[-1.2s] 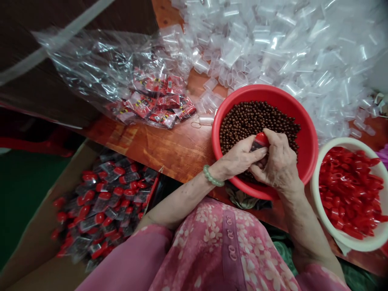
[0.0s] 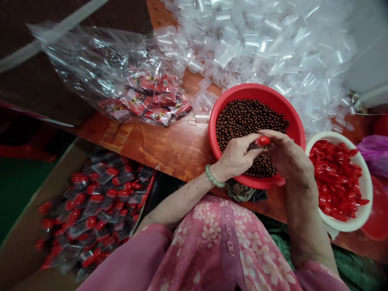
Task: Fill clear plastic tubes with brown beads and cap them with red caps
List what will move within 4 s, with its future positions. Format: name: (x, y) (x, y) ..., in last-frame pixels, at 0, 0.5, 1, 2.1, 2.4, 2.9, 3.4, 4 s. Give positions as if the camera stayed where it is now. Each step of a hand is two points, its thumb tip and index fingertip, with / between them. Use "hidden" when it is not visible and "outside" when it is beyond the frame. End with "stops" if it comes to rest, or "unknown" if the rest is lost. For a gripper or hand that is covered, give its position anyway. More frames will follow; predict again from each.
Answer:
clear plastic tube: (257, 145) (261, 158) (262, 158) (260, 165) (259, 164) (257, 162) (262, 156) (259, 159)
red cap: (264, 141) (270, 159) (269, 158) (270, 167) (266, 164) (264, 162) (268, 150) (267, 155)
left hand: (262, 148)/(268, 142) (260, 158)/(270, 155) (258, 157)/(261, 156) (266, 169)/(276, 165) (260, 167)/(269, 166) (260, 162)/(262, 165) (265, 153)/(263, 160) (261, 157)/(255, 167)
right hand: (286, 141)/(263, 133) (277, 131)/(251, 143) (269, 131)/(246, 140) (282, 136)/(250, 145) (265, 133)/(251, 146) (257, 133)/(252, 146) (268, 158)/(270, 143) (262, 161)/(263, 150)

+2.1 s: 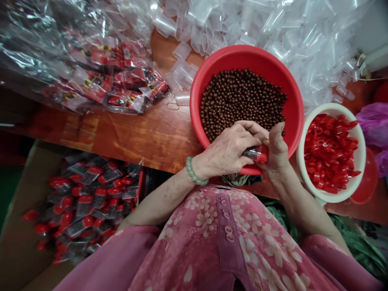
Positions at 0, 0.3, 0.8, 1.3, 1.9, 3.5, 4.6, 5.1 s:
clear plastic tube: (252, 153) (251, 150) (249, 149) (253, 142) (251, 147) hidden hidden hidden
red cap: (263, 154) (259, 150) (256, 148) (261, 134) (259, 141) hidden hidden hidden
clear plastic tube: (182, 99) (182, 99) (182, 99) (182, 99) (182, 99) (183, 103) hidden (232, 130)
left hand: (259, 155)/(270, 150) (252, 153)/(262, 151) (252, 148)/(255, 151) (257, 138)/(255, 146) (253, 145)/(246, 155) (188, 108)/(186, 104) (216, 119)/(222, 100) (221, 123)/(222, 103)
right hand: (277, 117)/(240, 129) (257, 113)/(241, 131) (247, 114)/(242, 130) (261, 144)/(263, 125) (253, 148)/(254, 135) (233, 139)/(234, 141) unknown

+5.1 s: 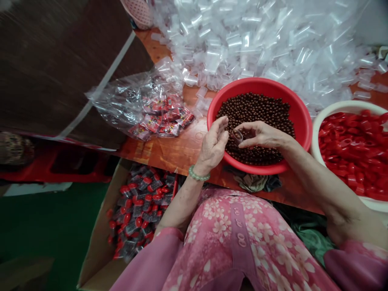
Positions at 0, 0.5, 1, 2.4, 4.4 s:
clear plastic tube: (237, 136) (244, 132) (241, 132) (242, 130) (252, 145)
left hand: (228, 132)/(228, 118) (246, 139)/(245, 121) (243, 139)/(244, 125) (247, 136)/(244, 131) (253, 154)/(252, 155)
right hand: (238, 147)/(232, 138) (242, 145)/(238, 137) (241, 143)/(248, 134) (258, 136)/(257, 134) unknown

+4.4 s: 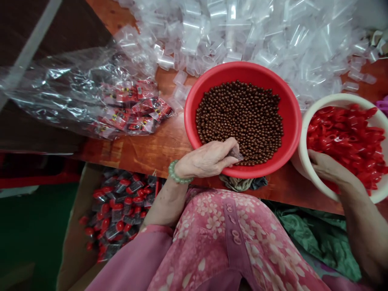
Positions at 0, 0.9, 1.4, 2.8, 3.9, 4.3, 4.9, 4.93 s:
clear plastic tube: (235, 153) (229, 140) (224, 138) (231, 143) (234, 145) (235, 145) (233, 142) (232, 141)
red cap: hidden (249, 139) (243, 140) (251, 139) (239, 138) (239, 137) (238, 136) (238, 134)
left hand: (238, 159)/(236, 159) (244, 144)/(238, 137) (244, 147)/(232, 132) (241, 147)/(239, 139) (242, 151)/(238, 152) (243, 151)/(241, 150) (247, 148)/(243, 147) (248, 146)/(244, 145)

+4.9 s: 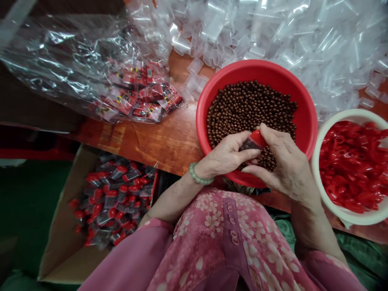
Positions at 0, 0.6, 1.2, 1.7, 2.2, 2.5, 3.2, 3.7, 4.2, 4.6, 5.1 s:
clear plastic tube: (250, 145) (251, 147) (243, 146) (247, 165) hidden hidden hidden hidden hidden hidden hidden
red cap: (258, 138) (256, 138) (249, 132) (249, 153) hidden hidden hidden hidden hidden hidden hidden
clear plastic tube: hidden hidden hidden hidden hidden hidden (187, 90) (235, 128) (230, 133) (228, 135) (237, 134)
left hand: (268, 154)/(261, 151) (276, 151)/(263, 149) (245, 112)/(257, 137) (245, 135)/(247, 151) (99, 189)/(102, 193) (152, 130)/(156, 121) (190, 89)/(189, 88) (234, 137)/(232, 127) (225, 125)/(228, 110) (227, 117)/(229, 102) (234, 141)/(233, 110)
right hand: (243, 165)/(255, 125) (243, 156)/(256, 127) (239, 152)/(252, 119) (238, 169)/(248, 144) (247, 155)/(246, 146) (243, 154)/(243, 147) (241, 154)/(244, 155) (239, 142)/(238, 125) (259, 126)/(256, 131) (231, 142)/(226, 143) (232, 143)/(231, 137)

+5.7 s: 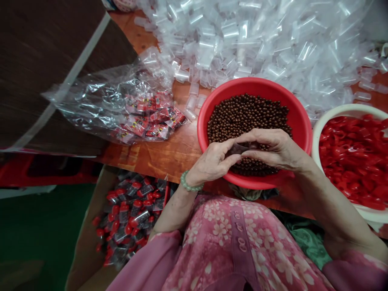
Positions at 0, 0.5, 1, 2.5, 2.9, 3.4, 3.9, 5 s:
clear plastic tube: (239, 149) (239, 148) (240, 149) (242, 149) (240, 144) (239, 141) (251, 139) (241, 137)
left hand: (240, 156)/(246, 148) (244, 156)/(246, 154) (251, 158)/(247, 153) (247, 157)/(246, 155) (247, 153)/(243, 151) (254, 140)/(246, 149) (248, 142)/(258, 133) (244, 142)/(248, 137)
right hand: (241, 155)/(232, 146) (241, 159)/(252, 150) (250, 160)/(247, 148) (245, 159)/(245, 146) (242, 159)/(241, 145) (244, 151)/(247, 146) (267, 130)/(250, 134) (256, 138)/(250, 136)

